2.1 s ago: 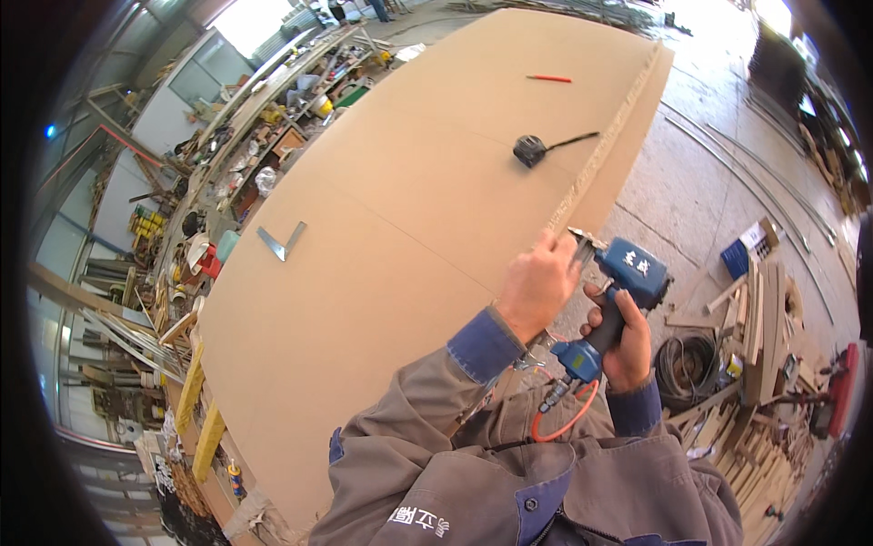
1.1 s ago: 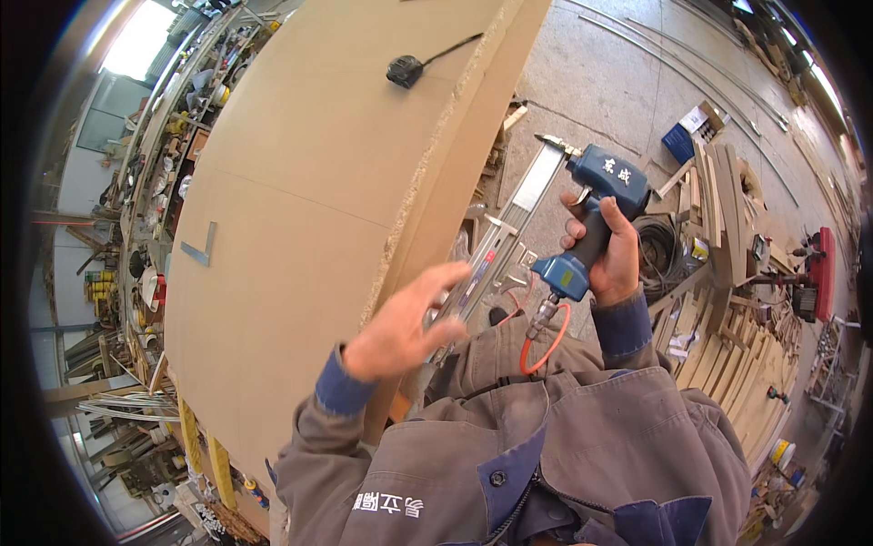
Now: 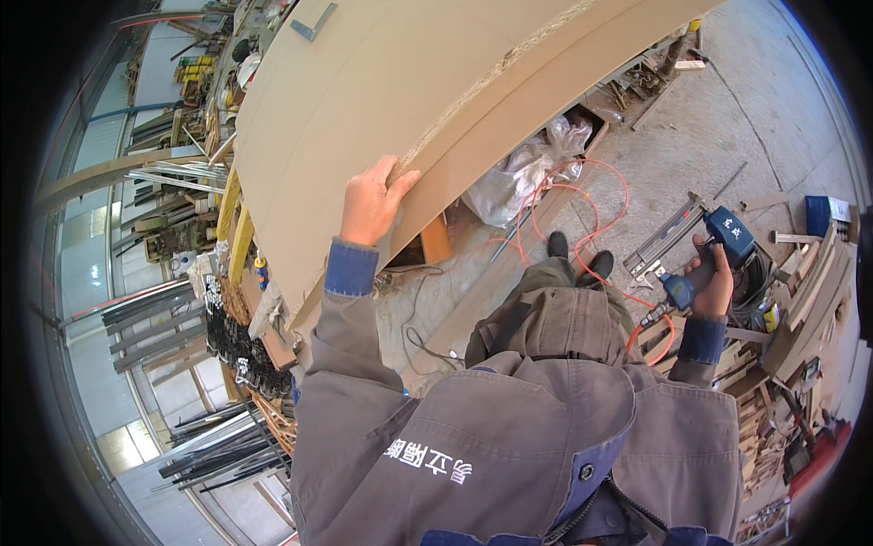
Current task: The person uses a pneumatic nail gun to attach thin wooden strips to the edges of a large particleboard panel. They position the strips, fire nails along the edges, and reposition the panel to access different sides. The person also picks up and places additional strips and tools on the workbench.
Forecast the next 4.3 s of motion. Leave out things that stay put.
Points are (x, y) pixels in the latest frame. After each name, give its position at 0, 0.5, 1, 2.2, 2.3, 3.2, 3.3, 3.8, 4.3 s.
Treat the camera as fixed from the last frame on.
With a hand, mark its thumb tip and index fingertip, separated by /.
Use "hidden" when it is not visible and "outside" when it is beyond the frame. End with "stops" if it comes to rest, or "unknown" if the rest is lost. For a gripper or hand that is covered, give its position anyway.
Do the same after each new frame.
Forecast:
blue pneumatic nail gun: (704, 254) (691, 253) (672, 229) (592, 101) (590, 103) (571, 128) (568, 131) (546, 155) (532, 172)
long particleboard edge strip: (511, 68) (516, 70) (520, 65) (477, 43) (477, 44) (476, 50) (475, 53) (472, 64) (469, 70)
left hand: (415, 173)/(398, 165) (418, 173)/(402, 166) (410, 144)/(399, 164) (377, 153)/(375, 156) (378, 153)/(375, 156) (385, 148)/(379, 147) (383, 149)/(378, 147) (384, 149)/(376, 143) (385, 147)/(376, 138)
right hand: (719, 244)/(707, 240) (702, 242)/(691, 239) (682, 217)/(666, 216) (609, 83)/(581, 77) (608, 83)/(580, 76) (585, 104)/(558, 107) (579, 109)/(553, 114) (554, 129)/(525, 133) (537, 141)/(510, 155)

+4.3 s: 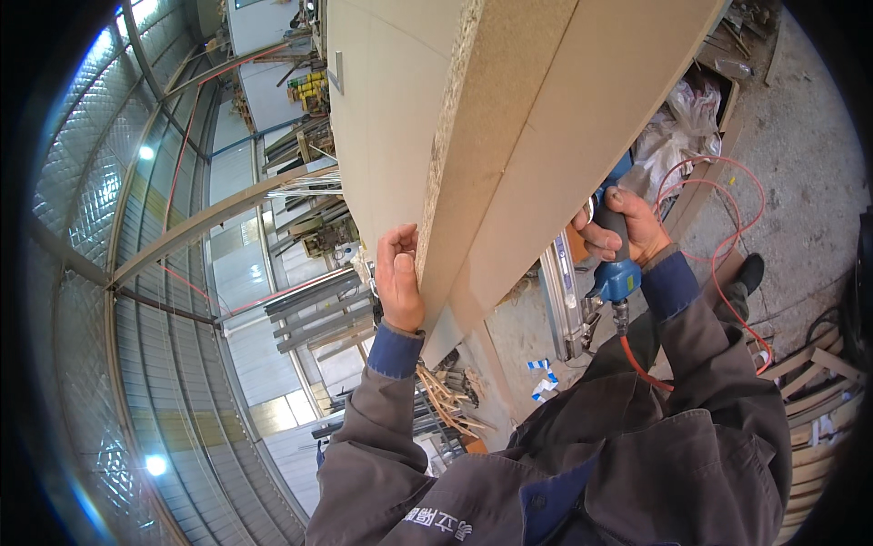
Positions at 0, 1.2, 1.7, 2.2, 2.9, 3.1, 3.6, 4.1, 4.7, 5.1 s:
blue pneumatic nail gun: (608, 238) (571, 280) (559, 297) (547, 313) (576, 302) (646, 312) (665, 367) (633, 379) (597, 397) (598, 402)
long particleboard edge strip: (491, 96) (486, 154) (483, 170) (475, 196) (427, 296) (427, 296) (430, 317) (437, 309) (453, 301) (450, 304)
left hand: (404, 253)/(409, 225) (403, 248)/(402, 217) (400, 246)/(398, 215) (399, 245)/(398, 214) (393, 290)/(411, 261) (384, 320)/(400, 307) (411, 349)/(416, 331) (417, 355)/(418, 329) (423, 349)/(424, 325) (420, 349)/(421, 328)
right hand: (613, 186)/(575, 215) (571, 234)/(546, 257) (551, 255)/(532, 279) (538, 276)/(522, 295) (583, 280)/(568, 282) (653, 305)/(644, 296) (669, 365)/(672, 354) (635, 377)/(639, 368) (597, 398)/(603, 388) (596, 398)/(602, 388)

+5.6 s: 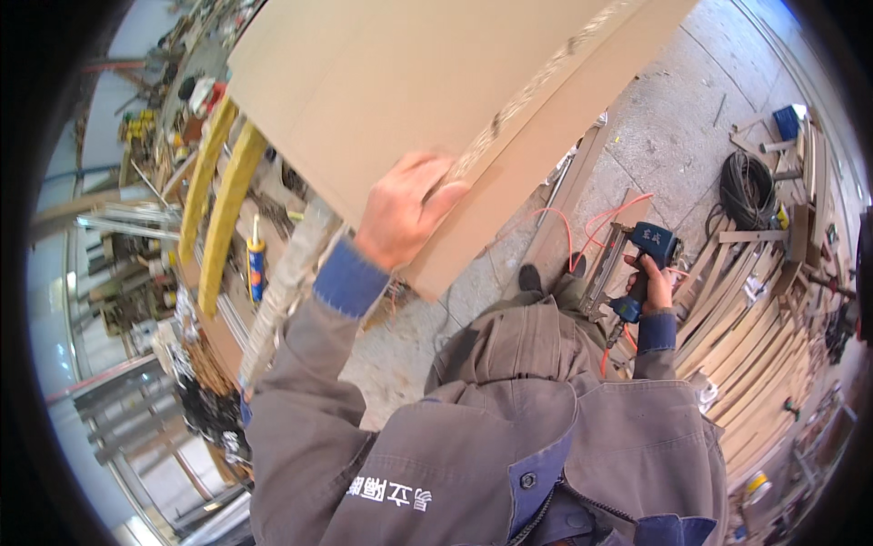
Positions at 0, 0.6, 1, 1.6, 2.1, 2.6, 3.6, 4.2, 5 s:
blue pneumatic nail gun: (637, 269) (606, 151) (594, 115) (590, 112) (581, 126) (564, 151) (549, 172) (526, 202) (503, 232)
long particleboard edge strip: (546, 82) (586, 39) (590, 26) (581, 31) (573, 38) (575, 49) hidden (564, 76) (543, 98)
left hand: (460, 189)/(455, 162) (438, 188)/(425, 153) (440, 186)/(423, 150) (446, 188)/(422, 164) (440, 195)/(416, 170) (444, 188)/(418, 158) unknown
right hand: (647, 256)/(636, 257) (625, 144)/(595, 135) (607, 102)/(581, 95) (604, 99)/(580, 96) (591, 114)/(567, 114) (569, 134)/(546, 144) (555, 149)/(530, 158) (527, 179)/(507, 196) (506, 210)/(481, 226)

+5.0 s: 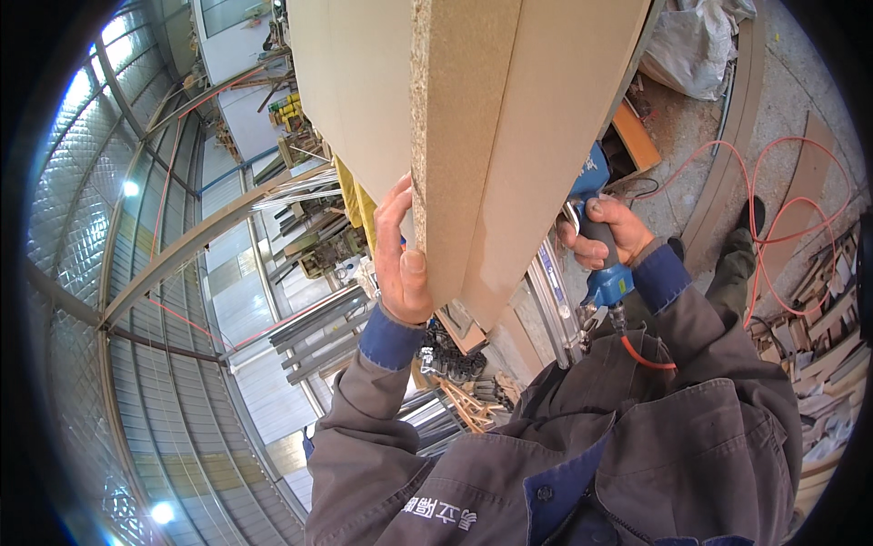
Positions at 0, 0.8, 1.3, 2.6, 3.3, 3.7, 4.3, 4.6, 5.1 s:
blue pneumatic nail gun: (592, 235) (574, 265) (562, 285) (842, 265) (810, 302) hidden hidden outside hidden
long particleboard edge strip: (464, 89) (458, 116) (458, 140) hidden hidden hidden hidden hidden hidden
left hand: (415, 257)/(410, 188) (414, 252)/(408, 190) (410, 247)/(409, 193) (440, 220)/(440, 198) (455, 199)/(431, 184) (383, 138)/(377, 140) (230, 43)/outside outside outside
right hand: (595, 203)/(562, 229) (569, 235)/(547, 260) (558, 259)/(541, 284) (827, 265)/(828, 260) (798, 318)/(799, 315) unknown

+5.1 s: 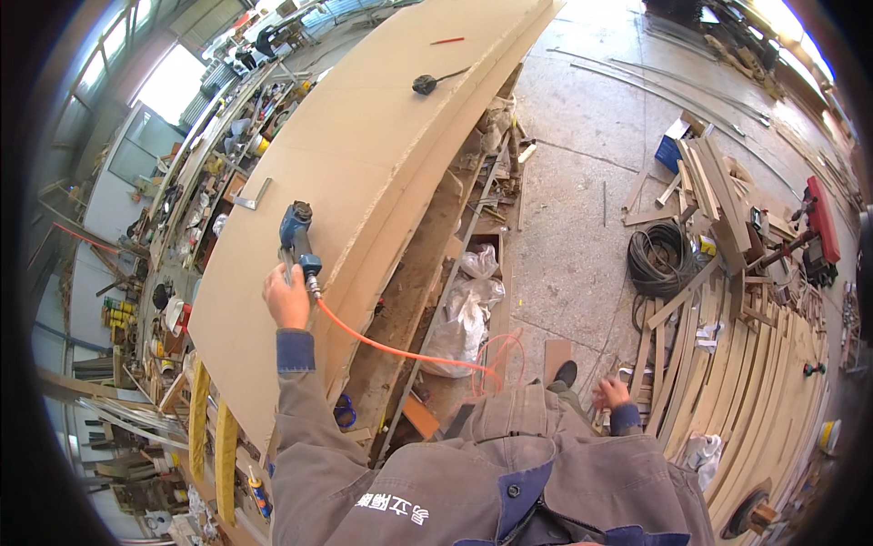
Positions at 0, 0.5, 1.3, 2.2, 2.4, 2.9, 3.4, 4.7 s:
curved wooden strip: hidden (717, 188) (717, 188) (717, 188) (717, 188) (717, 188) (720, 188) (675, 81)
curved wooden strip: hidden (735, 194) (735, 194) (735, 194) (735, 194) (737, 199) (734, 201) (678, 83)
curved wooden strip: hidden (714, 202) (714, 202) (714, 202) (714, 202) (714, 202) (713, 207) (532, 69)
curved wooden strip: hidden hidden hidden hidden hidden hidden (723, 200) (546, 43)
left hand: (294, 267)/(282, 268) (398, 176)/(376, 169) (412, 140)/(393, 144) (628, 227)/(618, 228) (650, 236)/(640, 237) (718, 236)/(712, 239) (739, 227)/(723, 234) (609, 77)/(598, 82)
right hand: (599, 382)/(596, 381) (642, 379)/(636, 382) (658, 324)/(653, 333) (703, 306)/(699, 313) (725, 288)/(722, 295) (756, 241)/(755, 251) (743, 243)/(740, 250) (705, 146)/(701, 152)

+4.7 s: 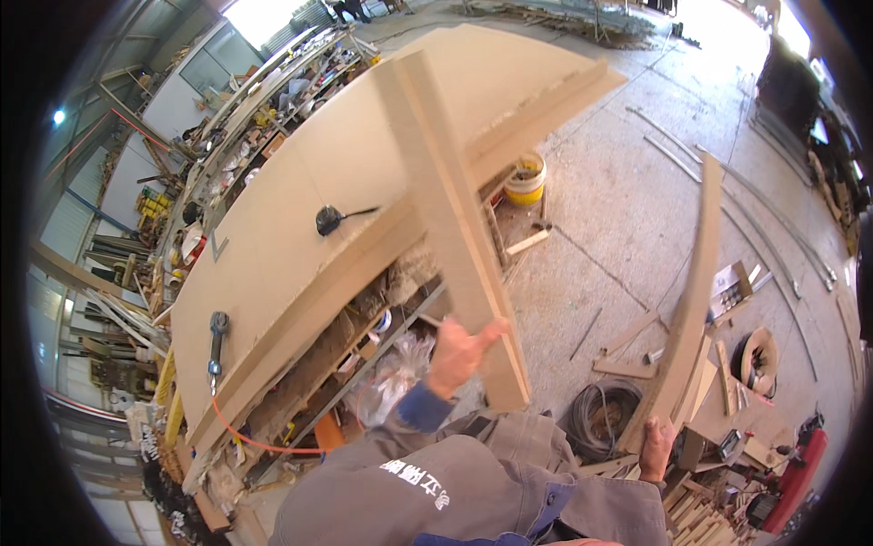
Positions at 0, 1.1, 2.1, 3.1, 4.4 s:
curved wooden strip: (686, 307) (496, 59) (455, 69) stops
curved wooden strip: (698, 300) (512, 45) (502, 48) (329, 196) (312, 204)
curved wooden strip: (461, 225) (309, 249) (267, 295) (265, 275) (264, 263)
curved wooden strip: (439, 232) (289, 256) (249, 307) (252, 285) (194, 369)
left hand: (506, 329)/(501, 315) (312, 273)/(323, 279) (274, 331)/(284, 330) (257, 288)/(271, 287) (198, 376)/(197, 378)
right hand: (653, 419)/(651, 413) (545, 65)/(554, 63) (552, 53)/(554, 55) (413, 174)/(425, 167) (448, 156)/(455, 150)

